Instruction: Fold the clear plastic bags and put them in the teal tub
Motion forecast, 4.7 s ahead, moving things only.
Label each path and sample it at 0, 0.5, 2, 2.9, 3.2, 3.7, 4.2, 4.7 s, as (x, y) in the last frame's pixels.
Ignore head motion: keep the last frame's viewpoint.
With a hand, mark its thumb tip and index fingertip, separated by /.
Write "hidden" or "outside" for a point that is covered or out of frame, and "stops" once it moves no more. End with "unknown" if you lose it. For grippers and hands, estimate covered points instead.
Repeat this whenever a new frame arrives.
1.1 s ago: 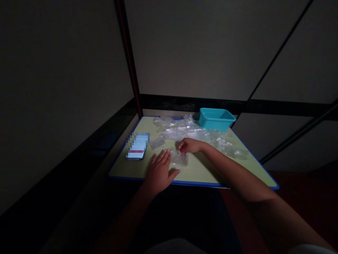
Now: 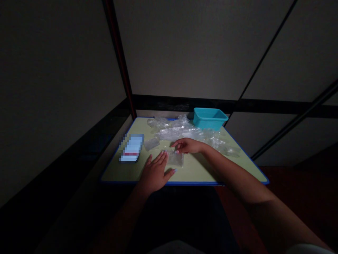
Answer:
left hand: (173, 169)/(170, 155) (176, 176)/(170, 155) (175, 167)/(178, 156) (183, 151)/(177, 154) (182, 154)/(178, 156) (180, 151)/(181, 151) (191, 177)/(189, 158) (185, 170)/(184, 156)
right hand: (176, 153)/(172, 148) (182, 173)/(174, 159) (178, 181)/(176, 162) (180, 181)/(178, 164) (179, 182)/(178, 164) (180, 181)/(178, 164) (181, 181)/(177, 164) (179, 183)/(177, 167)

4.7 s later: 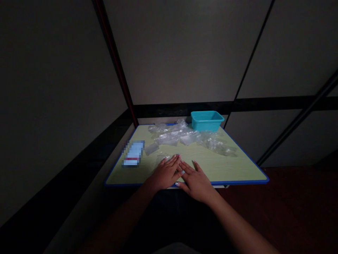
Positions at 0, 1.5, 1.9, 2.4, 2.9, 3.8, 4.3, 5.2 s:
left hand: (182, 172)/(182, 158) (166, 166)/(166, 155) (167, 166)/(169, 155) (177, 172)/(176, 159) (172, 167)/(167, 156) (183, 169)/(179, 158) (169, 165)/(166, 154) (168, 165)/(164, 155)
right hand: (177, 184)/(175, 169) (168, 171)/(173, 157) (168, 172)/(173, 157) (168, 188)/(172, 158) (169, 180)/(175, 157) (172, 181)/(176, 157) (169, 182)/(176, 156) (177, 158)/(182, 158)

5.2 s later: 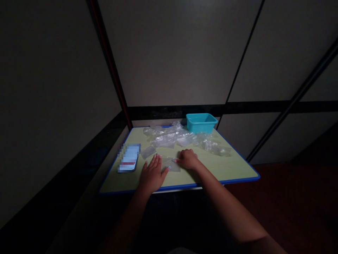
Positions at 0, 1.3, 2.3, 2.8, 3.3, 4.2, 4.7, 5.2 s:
clear plastic bag: (169, 164) (175, 153) (177, 151) (179, 147) (188, 141) (213, 125) (205, 118) (201, 123)
left hand: (167, 168)/(162, 158) (171, 143)/(169, 139) (176, 156)/(178, 154) (177, 154)/(178, 154) (181, 142)/(182, 147) (193, 118)/(189, 122) (196, 121)/(190, 124) (196, 122)/(190, 124)
right hand: (175, 161)/(179, 160) (182, 147)/(184, 148) (185, 138)/(186, 141) (185, 135)/(185, 137) (194, 129)/(194, 133) (225, 116)/(224, 121) (216, 108)/(215, 110) (208, 114)/(208, 117)

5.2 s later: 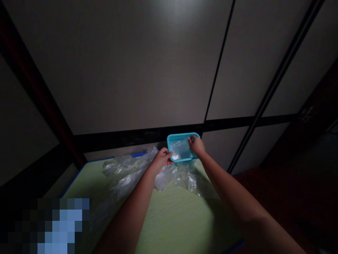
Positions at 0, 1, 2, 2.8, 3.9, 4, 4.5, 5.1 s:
left hand: (175, 152)/(168, 154) (176, 153)/(169, 154) (176, 153)/(169, 154) (177, 153)/(170, 154) (176, 151)/(169, 152) (175, 150)/(169, 151) (175, 144)/(170, 146) (169, 141)/(165, 145)
right hand: (188, 138)/(188, 140) (186, 144)/(189, 146) (189, 148)/(188, 144) (179, 153)/(175, 155) (187, 141)/(183, 140) (192, 140)/(188, 142) (205, 159)/(200, 158) (205, 166)/(197, 163)

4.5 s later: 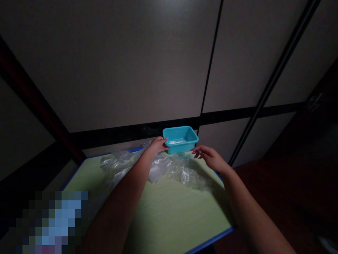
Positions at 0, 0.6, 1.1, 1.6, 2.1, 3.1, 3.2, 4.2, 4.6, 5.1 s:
clear plastic bag: (123, 175) (123, 175) (123, 175) (123, 175) (120, 183) (107, 179) (108, 180) (129, 238) outside outside
left hand: (169, 138)/(165, 140) (163, 136)/(159, 139) (133, 176)/(132, 180) (148, 202)/(148, 203) (148, 204)/(146, 204) (114, 171)/(99, 161) (112, 173)/(106, 161) (137, 194)/(140, 196) (132, 205)/(133, 208) (114, 223)/(112, 223)
right hand: (197, 152)/(192, 152) (198, 159)/(191, 156) (186, 152)/(182, 147) (142, 175)/(138, 167) (138, 176)/(137, 177) (130, 155)/(138, 153) (133, 156)/(140, 154) (151, 189)/(154, 191) (145, 195)/(149, 202) (160, 209)/(163, 203)

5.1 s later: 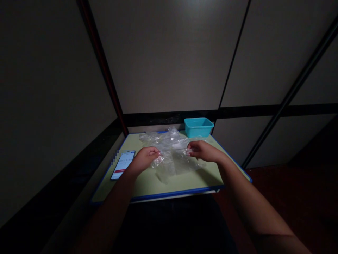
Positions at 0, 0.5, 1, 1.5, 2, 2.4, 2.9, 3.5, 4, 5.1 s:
clear plastic bag: (174, 162) (174, 165) (180, 170) (173, 170) (176, 169) (176, 168) (178, 168) (181, 167) (181, 169) (176, 168)
left hand: (163, 154)/(161, 156) (158, 152)/(156, 156) (175, 174)/(180, 165) (161, 180)/(164, 166) (171, 182)/(174, 168) (175, 183)/(176, 167) (177, 189)/(174, 164) (190, 190)/(186, 177) (168, 187)/(180, 178) (203, 177)/(191, 165)
right hand: (187, 155)/(189, 153) (186, 150)/(188, 158) (188, 161)/(190, 161) (188, 177)/(184, 163) (183, 172)/(183, 166) (181, 173)/(182, 172) (184, 181)/(185, 184) (193, 177)/(189, 170) (192, 186)/(186, 171) (193, 192)/(189, 167)

